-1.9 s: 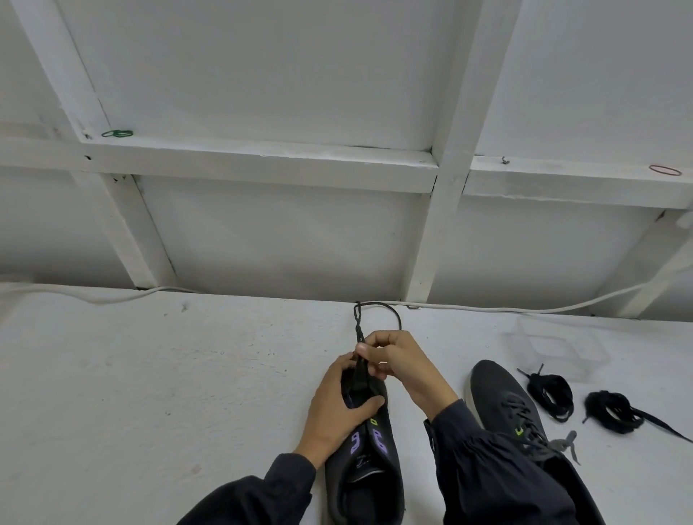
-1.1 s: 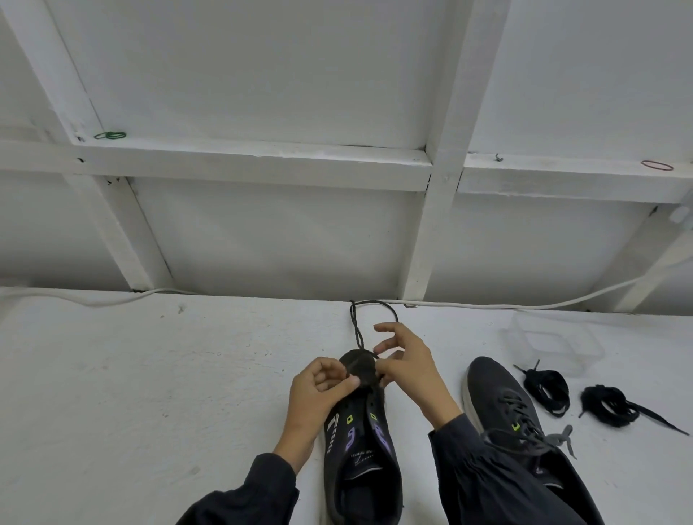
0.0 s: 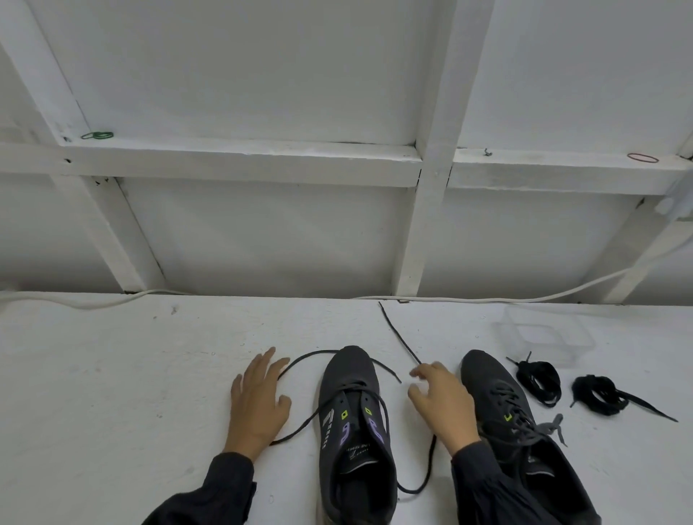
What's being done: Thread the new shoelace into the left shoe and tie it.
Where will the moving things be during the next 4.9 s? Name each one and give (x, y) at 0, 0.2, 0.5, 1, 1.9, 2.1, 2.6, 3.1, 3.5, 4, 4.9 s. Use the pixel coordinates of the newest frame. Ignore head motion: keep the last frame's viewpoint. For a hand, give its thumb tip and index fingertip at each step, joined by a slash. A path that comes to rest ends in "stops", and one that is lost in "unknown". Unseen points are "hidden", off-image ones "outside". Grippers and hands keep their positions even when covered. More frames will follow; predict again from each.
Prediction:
left hand: (281, 392)/(284, 352) (294, 384)/(297, 356) (290, 369)/(288, 368) (297, 364)/(298, 360) (296, 359)/(300, 362) (315, 365)/(326, 370) (358, 395)/(361, 399) (363, 403)/(367, 398) (358, 404)/(363, 404) (337, 392)/(342, 389) (329, 405)/(334, 403)
right hand: (414, 381)/(410, 370) (421, 383)/(412, 372) (410, 361)/(405, 346) (406, 356)/(396, 344) (376, 391)/(375, 396) (377, 393)/(375, 397) (373, 392)/(373, 398) (366, 401)/(372, 399) (360, 395)/(373, 389) (349, 401)/(357, 401) (352, 398)/(344, 392)

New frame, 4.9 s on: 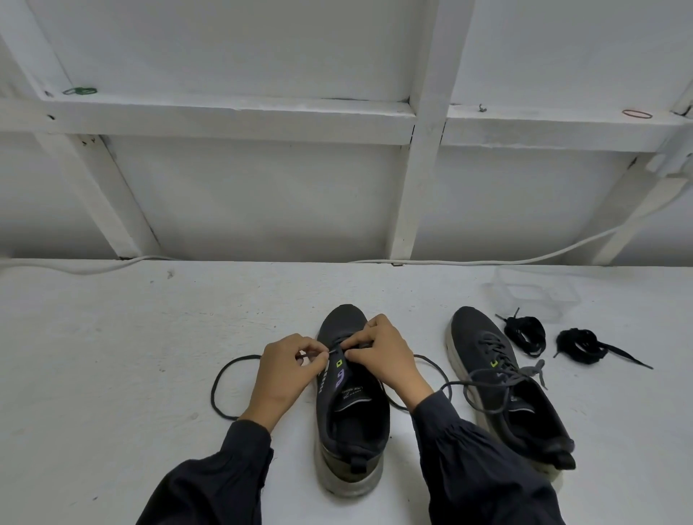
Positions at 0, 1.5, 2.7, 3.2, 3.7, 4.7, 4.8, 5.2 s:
black shoelace: (338, 347) (344, 344) (337, 337) (346, 334) (342, 336) (344, 324) (347, 324) (347, 297)
left hand: (325, 356)/(329, 354) (351, 353)/(346, 345) (335, 336)/(336, 335) (339, 335)/(340, 332) (345, 342)/(338, 328) (371, 341)/(366, 330) (371, 340)/(367, 334) (367, 332)/(368, 336)
right hand: (346, 350)/(338, 344) (346, 349)/(342, 349) (347, 354)/(342, 346) (359, 334)/(346, 332) (343, 333)/(339, 335) (344, 316)/(339, 319) (347, 312)/(342, 316) (348, 250)/(343, 252)

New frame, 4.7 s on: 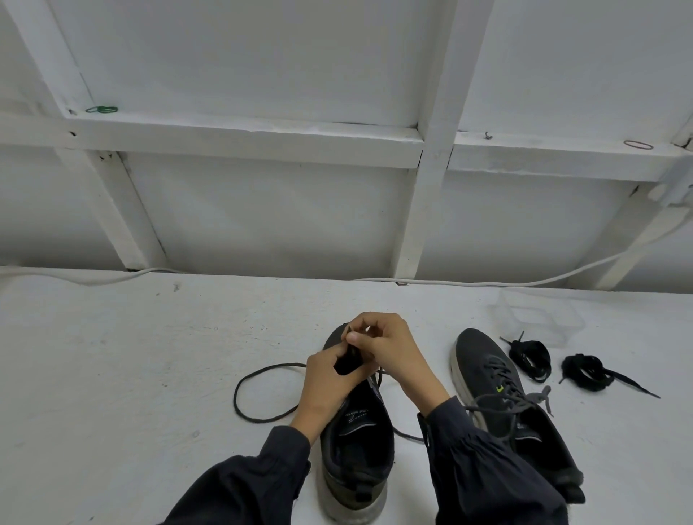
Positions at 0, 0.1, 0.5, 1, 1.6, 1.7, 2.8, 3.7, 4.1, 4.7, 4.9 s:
black shoelace: (350, 344) (353, 344) (354, 317) (355, 329) (359, 301) (363, 290) (361, 281) (355, 323) (366, 282) (366, 270) (365, 274)
left hand: (376, 362)/(372, 350) (376, 361)/(373, 355) (373, 353)/(373, 356) (366, 344)/(374, 354) (372, 359)/(371, 354) (372, 360)/(372, 354) (375, 363)/(372, 352) (379, 363)/(368, 343) (377, 368)/(365, 347) (376, 355)/(359, 355) (367, 306)/(378, 301)
right hand: (350, 336)/(345, 339) (353, 332)/(349, 336) (356, 270)/(352, 272) (347, 332)/(356, 342) (357, 277)/(367, 287) (361, 252)/(368, 262) (360, 256)/(365, 257) (346, 317)/(354, 321) (366, 234)/(370, 240) (368, 218)/(368, 220) (370, 242)/(362, 238)

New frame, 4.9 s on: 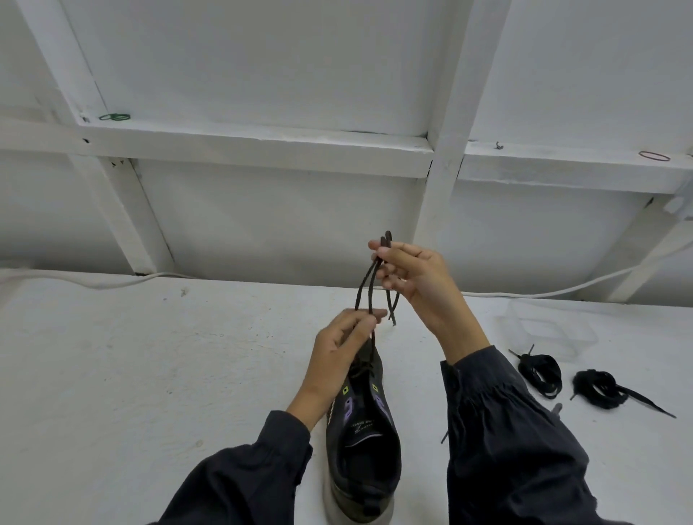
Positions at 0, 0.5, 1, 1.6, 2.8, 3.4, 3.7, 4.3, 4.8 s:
black shoelace: (372, 286) (358, 378) (357, 373) (358, 376) (357, 377) (353, 381) (350, 381) (351, 381) (364, 381)
left hand: (375, 318)/(386, 313) (268, 376)/(263, 362) (371, 324)/(372, 310) (336, 314)/(357, 303) (333, 381)/(343, 384) (337, 391)/(338, 398) (337, 388)/(337, 396) (353, 378)/(345, 381) (352, 382)/(353, 378)
right hand: (378, 254)/(370, 249) (438, 392)/(428, 374) (395, 317)/(384, 303) (412, 313)/(404, 309) (378, 378)/(377, 385) (355, 384)/(350, 388) (351, 393)/(346, 388) (347, 385)/(344, 389) (369, 360)/(369, 360)

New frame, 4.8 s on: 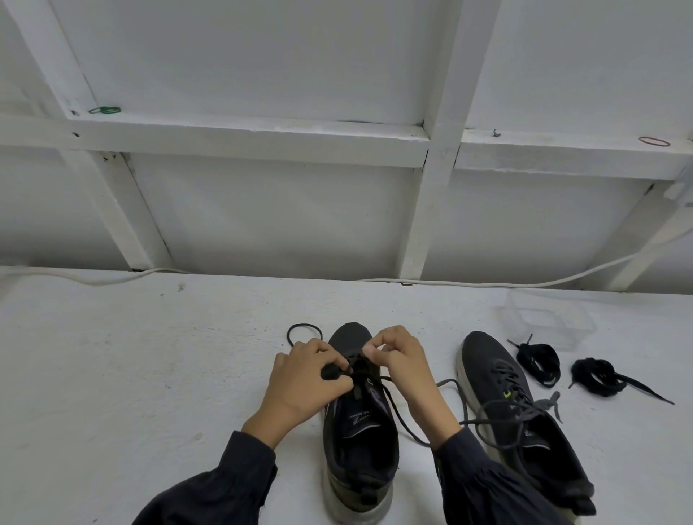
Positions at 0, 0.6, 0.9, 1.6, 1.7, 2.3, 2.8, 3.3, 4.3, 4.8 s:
black shoelace: (362, 372) (367, 374) (367, 377) (365, 372) (366, 369) (360, 363) (359, 363) (356, 362) (363, 328) (362, 317)
left hand: (350, 373)/(350, 370) (365, 376)/(363, 368) (367, 383)/(363, 377) (360, 372)/(354, 377) (359, 369)/(349, 381) (360, 376)/(357, 356) (366, 373)/(367, 366) (369, 373)/(370, 369) (374, 354)/(363, 337) (386, 373)/(387, 363)
right hand: (367, 352)/(366, 352) (375, 378)/(373, 379) (372, 376)/(370, 381) (362, 385)/(362, 364) (373, 376)/(365, 360) (359, 364)/(360, 363) (355, 358)/(360, 357) (354, 362)/(353, 360) (364, 289)/(365, 291) (362, 266)/(364, 264)

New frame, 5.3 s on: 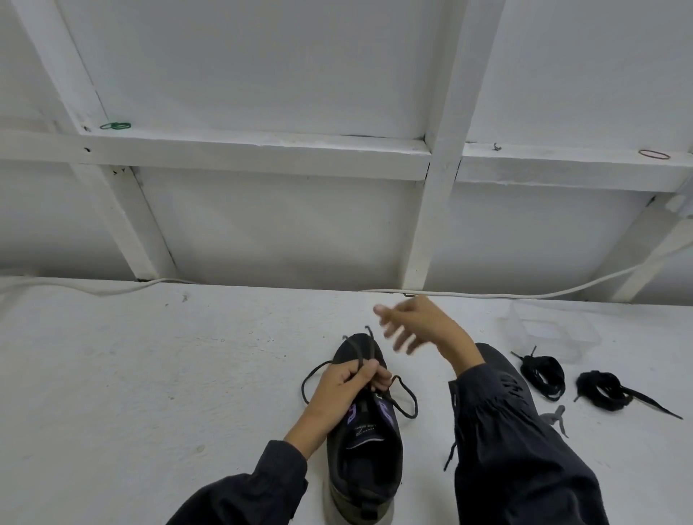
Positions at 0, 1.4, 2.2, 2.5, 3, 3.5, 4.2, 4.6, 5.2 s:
black shoelace: (366, 363) (368, 355) (373, 316) (371, 310) (365, 310) (360, 392) (361, 393) (361, 392) (369, 395)
left hand: (375, 359)/(388, 373) (386, 373)/(389, 372) (394, 395)/(380, 368) (389, 396)/(373, 371) (335, 338)/(333, 324) (278, 387)/(275, 349) (327, 348)/(319, 345) (313, 343)/(319, 338) (349, 397)/(351, 394)
right hand: (373, 309)/(380, 325) (359, 345)/(366, 355) (371, 274)/(371, 285) (369, 265)/(371, 277) (404, 332)/(392, 311) (424, 373)/(411, 345) (379, 344)/(377, 328) (398, 325)/(384, 320) (392, 414)/(394, 413)

